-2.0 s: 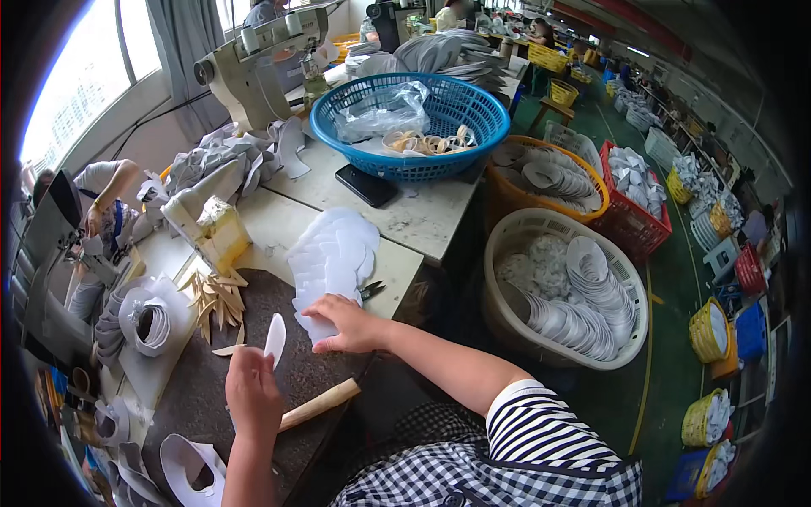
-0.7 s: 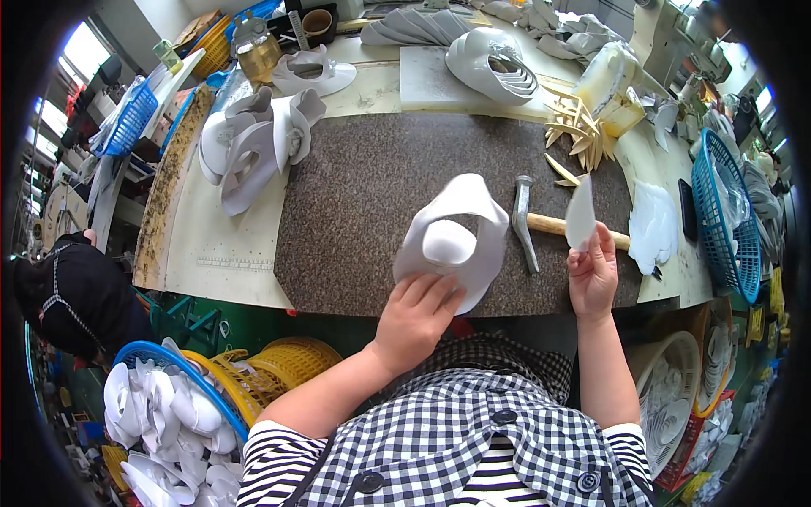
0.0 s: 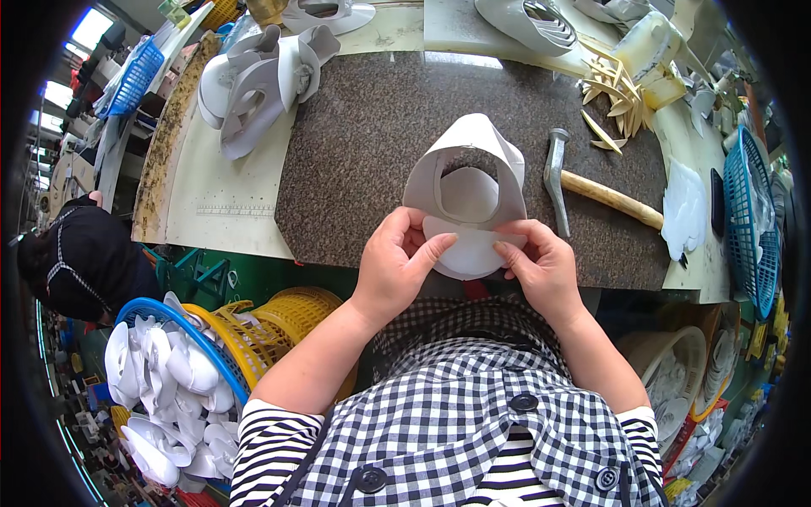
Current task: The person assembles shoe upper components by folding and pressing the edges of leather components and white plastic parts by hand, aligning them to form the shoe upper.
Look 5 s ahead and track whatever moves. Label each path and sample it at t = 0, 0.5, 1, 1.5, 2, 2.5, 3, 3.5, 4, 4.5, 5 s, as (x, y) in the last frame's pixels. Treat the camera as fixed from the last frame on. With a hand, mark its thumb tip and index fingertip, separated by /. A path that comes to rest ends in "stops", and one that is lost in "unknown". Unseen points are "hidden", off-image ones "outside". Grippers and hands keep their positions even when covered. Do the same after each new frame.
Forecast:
white shoe upper with sparkly bow: (465, 193) (459, 192) (457, 190) (461, 194) (456, 190) (473, 174) (477, 184) (461, 159) (472, 173) (460, 191) (431, 205)
left hand: (451, 244)/(435, 227) (441, 238)/(422, 218) (442, 240)/(424, 217) (482, 314)/(488, 267) (479, 282)/(476, 242) (404, 186)/(414, 151) (489, 84)/(487, 81) (417, 91)/(421, 94) (429, 265)/(444, 229) (432, 276)/(434, 250) (424, 272)/(433, 249)
right hand: (498, 244)/(499, 229) (492, 240)/(495, 226) (487, 241)/(494, 225) (496, 240)/(499, 223) (508, 218)/(511, 196) (459, 273)/(462, 258) (508, 224)/(494, 198) (496, 235)/(483, 210) (465, 256)/(467, 225) (488, 260)/(481, 238) (476, 281)/(473, 242)

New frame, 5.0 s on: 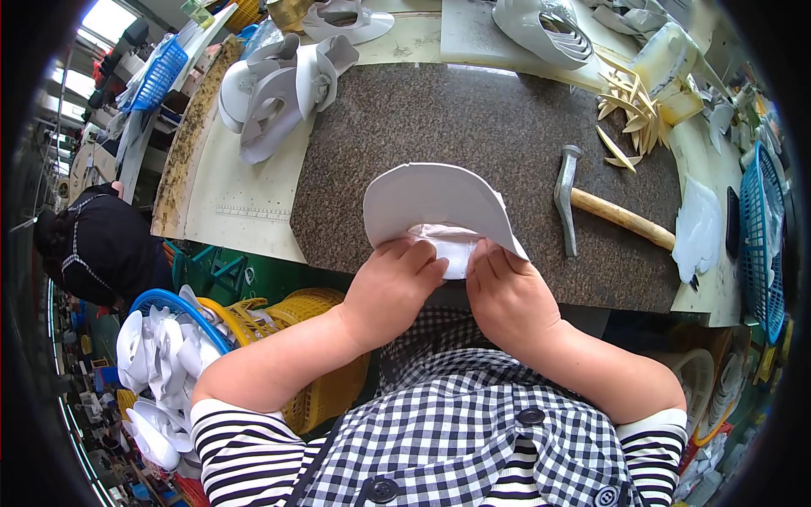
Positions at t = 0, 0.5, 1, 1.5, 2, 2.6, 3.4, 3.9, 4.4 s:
white shoe upper with sparkly bow: (441, 218) (481, 215) (533, 216) (491, 197) (494, 200) (507, 213) (499, 227) (510, 221) (523, 227)
tan crescent-shaped strip: (615, 148) (615, 148) (615, 148) (615, 148) (630, 144) (458, 248) hidden hidden hidden
left hand: (431, 284)/(440, 261) (444, 289)/(445, 267) (469, 279)/(472, 249) (467, 273)/(481, 240) (470, 277)/(484, 243) (466, 294)/(469, 271) (463, 305)/(473, 273) (469, 299)/(480, 267) (479, 301)/(483, 273)
right hand: (481, 295)/(481, 257) (495, 291)/(488, 253) (509, 285)/(506, 222) (612, 197)/(615, 184) (629, 147)/(632, 152) (489, 247)/(484, 241) (487, 251)/(492, 250) (490, 267)/(494, 253) (507, 255)/(508, 247)

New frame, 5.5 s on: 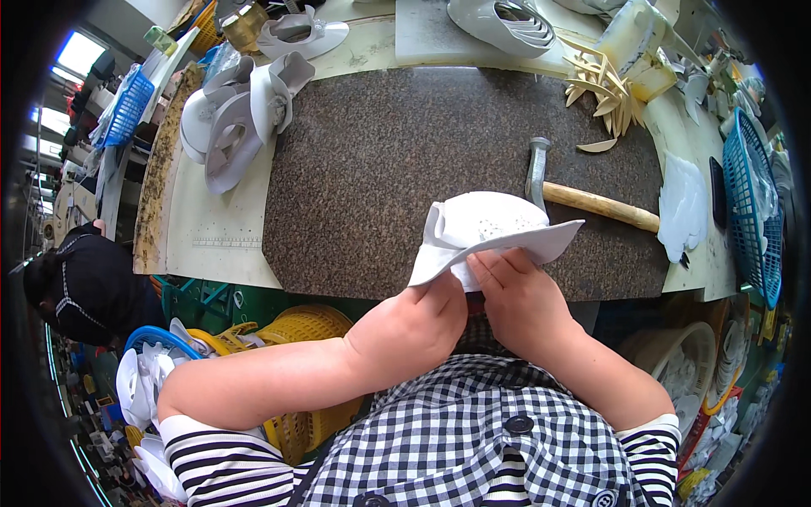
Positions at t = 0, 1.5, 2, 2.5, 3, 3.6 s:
white shoe upper with sparkly bow: (488, 236) (454, 241) (446, 244) (448, 216) (505, 215) (518, 221)
left hand: (437, 319)/(447, 286) (429, 318)/(431, 299) (431, 318)/(434, 292) (432, 304)/(438, 278) (462, 158)/(481, 173) (502, 183)/(498, 196)
right hand: (491, 298)/(477, 257) (456, 266)/(447, 254) (450, 260)/(443, 242) (452, 295)/(441, 259) (546, 254)/(517, 205) (511, 292)/(502, 245)

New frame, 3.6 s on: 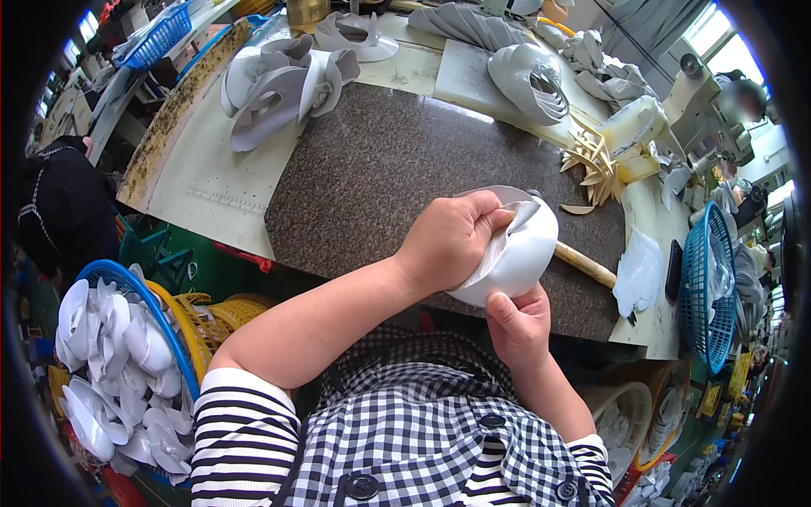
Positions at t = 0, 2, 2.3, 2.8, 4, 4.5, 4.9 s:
white shoe upper with sparkly bow: (509, 247) (447, 248) (442, 263) (439, 263) (434, 252) (439, 245) (447, 249)
left hand: (503, 215)/(495, 226) (358, 245)/(389, 232) (344, 229)/(391, 237) (336, 226)/(387, 245) (333, 220)/(376, 239) (356, 217)/(389, 224) (363, 220)/(399, 225)
right hand: (495, 300)/(492, 264) (399, 299)/(399, 264) (390, 302)/(406, 274) (387, 301)/(402, 283) (393, 309)/(389, 296) (407, 297)/(407, 287) (408, 313)/(406, 300)

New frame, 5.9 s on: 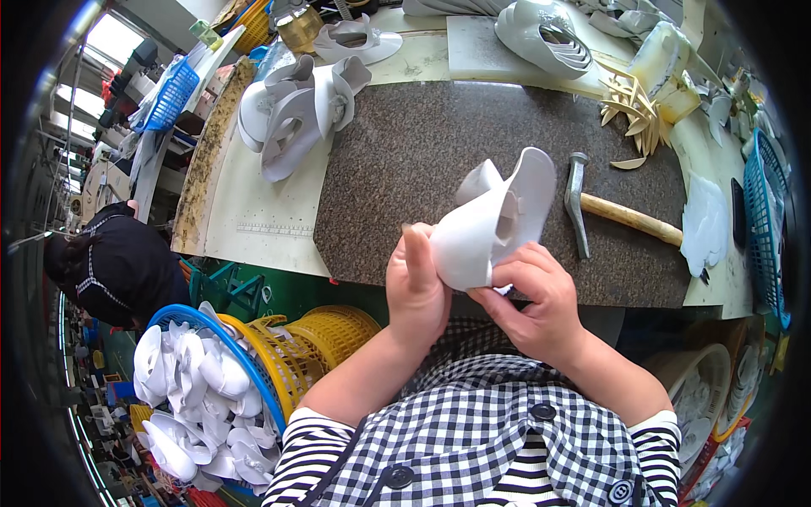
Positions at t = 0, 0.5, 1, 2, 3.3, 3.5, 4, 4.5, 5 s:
white shoe upper with sparkly bow: (494, 222) (523, 230) (506, 239) (496, 237) (510, 243) (516, 243) (512, 246) (444, 231) (513, 209)
left hand: (421, 238)/(451, 235) (472, 307)/(483, 301) (465, 309)/(476, 288) (467, 265)/(476, 236) (478, 302)/(474, 282) (481, 297)/(476, 286) (473, 305)/(478, 294) (412, 237)/(431, 216) (501, 239)/(528, 225)
right hand: (481, 292)/(490, 284) (523, 310)/(521, 271) (503, 321)/(500, 299) (485, 304)/(482, 283) (501, 292)/(499, 276) (501, 298)/(499, 278) (507, 300)/(507, 274) (475, 311)/(487, 266) (526, 288)/(528, 235)

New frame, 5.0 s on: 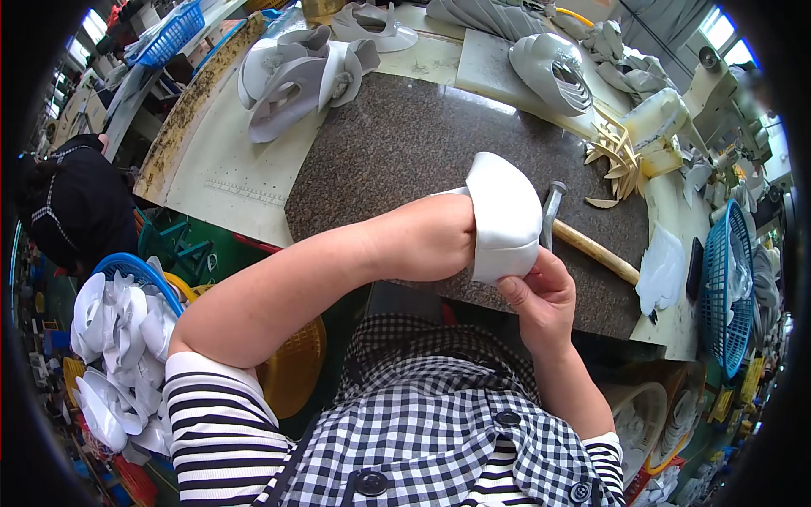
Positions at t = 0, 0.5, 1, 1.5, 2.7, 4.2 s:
white shoe upper with sparkly bow: (502, 218) (551, 244) (541, 253) (549, 263) (526, 242) (460, 224)
left hand: (486, 244)/(512, 236) (535, 265)/(532, 254) (530, 266)/(528, 249) (556, 271)/(547, 268) (524, 299)/(532, 264) (435, 303)/(443, 287)
right hand: (500, 293)/(511, 245) (551, 315)/(557, 271) (547, 323)/(535, 273) (539, 327)/(536, 283) (546, 301)/(524, 266) (460, 300)/(463, 282)

